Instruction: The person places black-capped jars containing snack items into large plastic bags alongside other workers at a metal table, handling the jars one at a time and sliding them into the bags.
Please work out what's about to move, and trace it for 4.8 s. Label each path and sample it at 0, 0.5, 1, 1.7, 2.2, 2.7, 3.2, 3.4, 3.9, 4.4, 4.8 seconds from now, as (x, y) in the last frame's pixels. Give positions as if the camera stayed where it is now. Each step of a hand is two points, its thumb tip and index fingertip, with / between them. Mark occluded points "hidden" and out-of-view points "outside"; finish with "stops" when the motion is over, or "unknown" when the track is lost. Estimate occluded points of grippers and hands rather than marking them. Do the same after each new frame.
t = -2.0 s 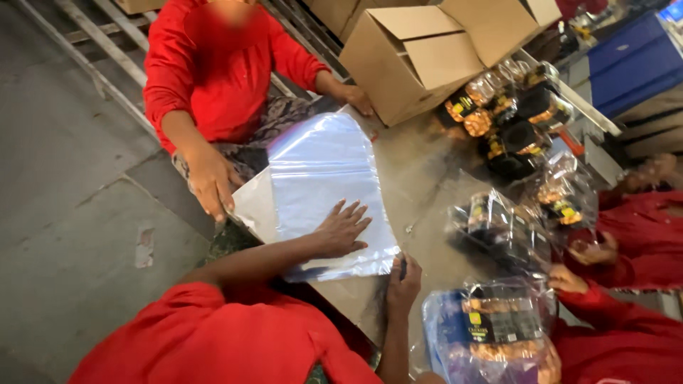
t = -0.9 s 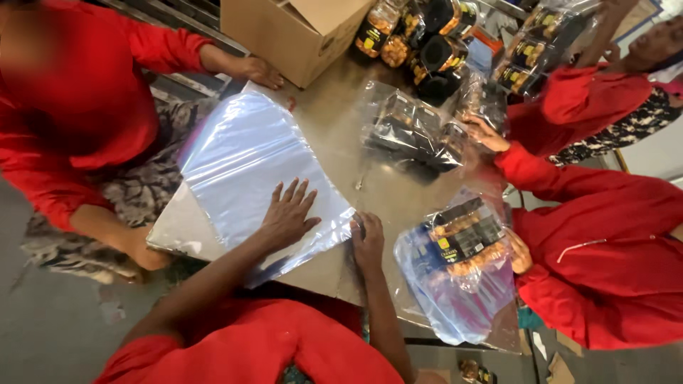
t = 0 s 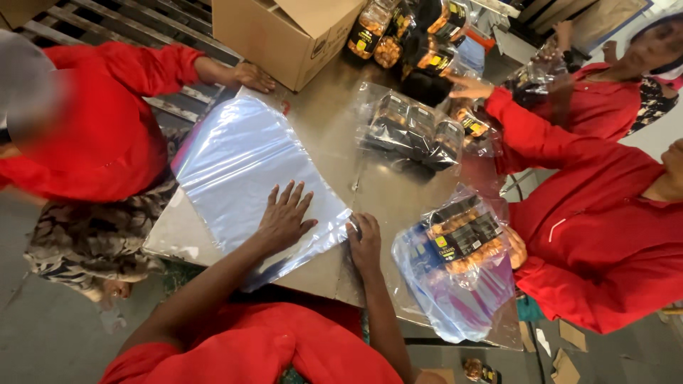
clear bag packed with jars: (411, 130) (411, 130) (411, 130) (411, 130) (411, 130) (411, 130) (411, 130) (411, 130) (411, 130) (411, 130) (419, 142)
right hand: (348, 225)/(355, 216) (348, 225)/(355, 216) (348, 225)/(353, 216) (347, 225)/(351, 217) (347, 225)/(351, 217) (347, 226)/(350, 217) (346, 225)/(351, 216) (346, 225)/(351, 217) (345, 225)/(349, 216) (349, 195)/(360, 181) (354, 128)/(371, 107)

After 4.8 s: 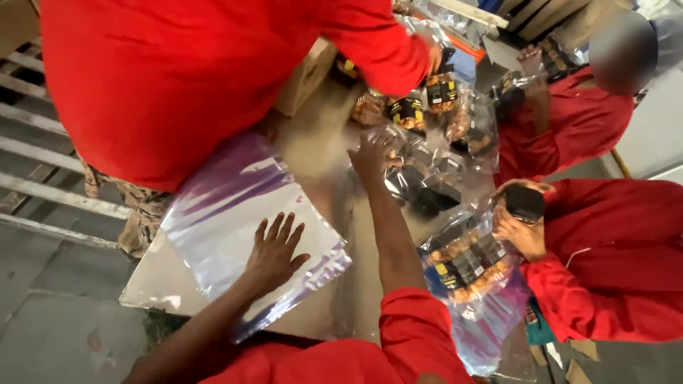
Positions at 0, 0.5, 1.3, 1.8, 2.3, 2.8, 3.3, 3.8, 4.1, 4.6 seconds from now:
black-capped snack jar: (369, 108) (369, 108) (369, 108) (369, 108) (369, 108) (363, 205) (372, 215) (384, 260) (378, 276) (379, 273)
clear bag packed with jars: (418, 171) (439, 170) (456, 165) (441, 175) stops
left hand: (307, 256)/(300, 225) (308, 256)/(301, 224) (308, 256)/(301, 224) (307, 255)/(299, 223) (306, 255)/(300, 225) (305, 257)/(299, 226) (305, 254)/(299, 223) (345, 289)/(338, 228) (370, 309)/(367, 241) (382, 300)/(364, 238)
right hand: (349, 150)/(366, 128) (401, 169)/(404, 156) (412, 176)/(416, 164) (352, 257)/(360, 231) (368, 238)/(377, 222) (351, 192)/(358, 181) (373, 234)/(396, 200) (375, 292)/(387, 261) (387, 317)/(403, 261) (362, 284)/(386, 253)

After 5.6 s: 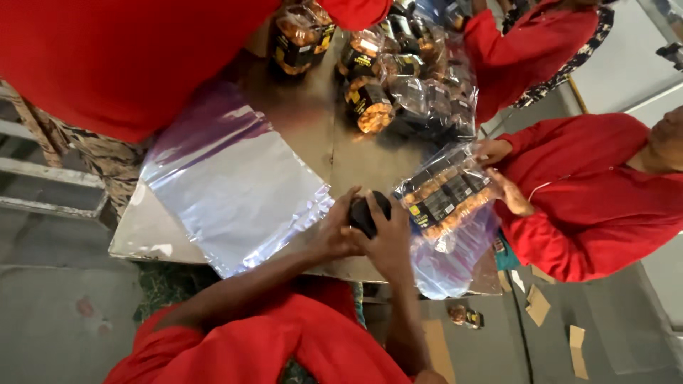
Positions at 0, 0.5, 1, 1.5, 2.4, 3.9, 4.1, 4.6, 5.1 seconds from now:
left hand: (372, 251)/(358, 185) (371, 247)/(355, 182) (357, 257)/(360, 184) (365, 253)/(360, 186) (357, 255)/(365, 182) (372, 253)/(364, 198) (372, 250)/(361, 195) (368, 250)/(368, 197) (367, 252)/(372, 200)
right hand: (346, 235)/(366, 195) (348, 233)/(361, 198) (365, 259)/(357, 211) (353, 246)/(365, 201) (376, 259)/(372, 207) (351, 246)/(379, 205) (349, 241)/(380, 204) (359, 245)/(376, 202) (361, 249)/(380, 203)

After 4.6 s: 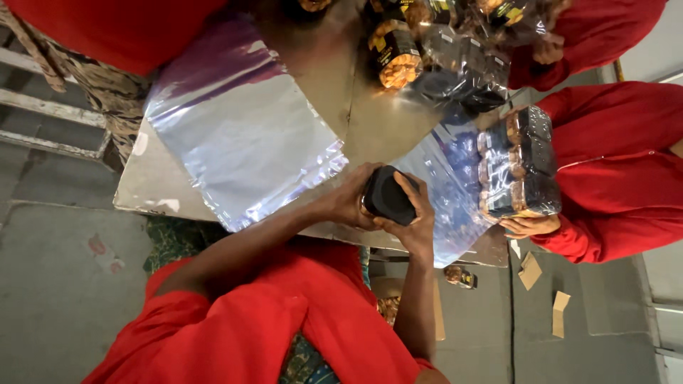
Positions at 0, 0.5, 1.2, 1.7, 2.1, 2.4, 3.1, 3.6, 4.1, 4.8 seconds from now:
black-capped snack jar: (386, 195) (388, 196) (382, 189) (378, 186) (378, 189) (374, 190) (359, 183) (320, 188) (294, 192) (262, 136)
large clear plastic bag: (243, 130) (243, 130) (243, 130) (243, 130) (254, 120) (244, 120) (238, 121) (238, 115) (236, 116) (242, 130)
left hand: (380, 224)/(386, 168) (379, 227)/(391, 173) (381, 213)/(399, 159) (373, 202)/(389, 137) (270, 179)/(272, 173) (250, 200)/(243, 190) (250, 186)/(241, 178) (250, 164)/(240, 158) (246, 174)/(244, 168) (254, 175)/(261, 137)
right hand: (372, 220)/(396, 175) (373, 222)/(399, 176) (353, 211)/(390, 180) (360, 220)/(390, 179) (372, 229)/(397, 188) (358, 223)/(376, 191) (343, 213)/(375, 177) (320, 223)/(350, 170) (304, 222)/(315, 164) (281, 134)/(278, 124)

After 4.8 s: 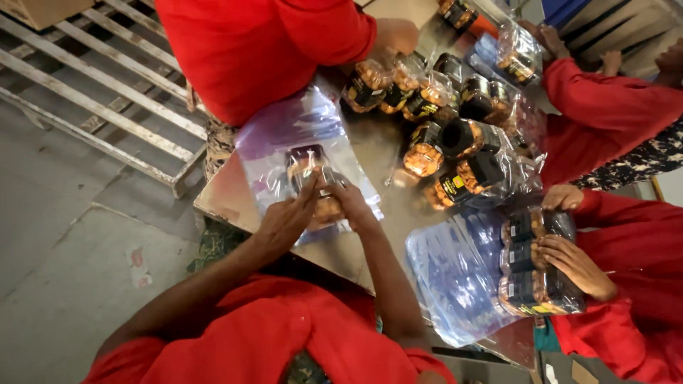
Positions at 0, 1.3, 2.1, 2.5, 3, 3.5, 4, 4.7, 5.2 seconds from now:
black-capped snack jar: (314, 183) (293, 123) (301, 126) (313, 132) (324, 133) stops
black-capped snack jar: (424, 149) (424, 149) (424, 149) (424, 149) (424, 149) (413, 152) (396, 204) (408, 237) (410, 237)
large clear plastic bag: (305, 171) (304, 175) (316, 178) (319, 180) (319, 186) (323, 169) stops
left hand: (302, 212)/(316, 181) (335, 264)/(358, 245) (245, 135)/(218, 127) (262, 121)/(254, 90) (262, 130)/(244, 94) (324, 226)/(334, 211) (381, 238)/(371, 179) (400, 273)/(401, 200) (406, 267)/(397, 204)
right hand: (330, 183)/(328, 177) (341, 184)/(338, 175) (300, 160)/(313, 147) (302, 165)/(314, 147) (363, 289)/(348, 268) (404, 155)/(437, 159) (380, 242)/(424, 238) (425, 259)/(443, 223) (391, 242)/(424, 223)

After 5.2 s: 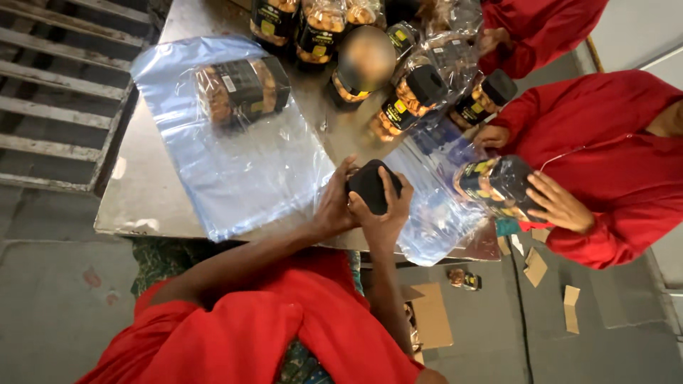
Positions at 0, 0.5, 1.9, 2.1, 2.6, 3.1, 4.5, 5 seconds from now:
left hand: (375, 217)/(351, 156) (362, 230)/(370, 162) (371, 226)/(365, 168) (369, 226)/(365, 163) (352, 209)/(375, 165) (373, 216)/(370, 158) (370, 217)/(372, 153) (365, 212)/(373, 150)
right hand: (354, 198)/(383, 170) (359, 229)/(366, 174) (375, 202)/(386, 168) (440, 198)/(414, 159) (406, 200)/(395, 170) (361, 203)/(377, 163) (361, 215)/(365, 169) (384, 214)/(379, 167)

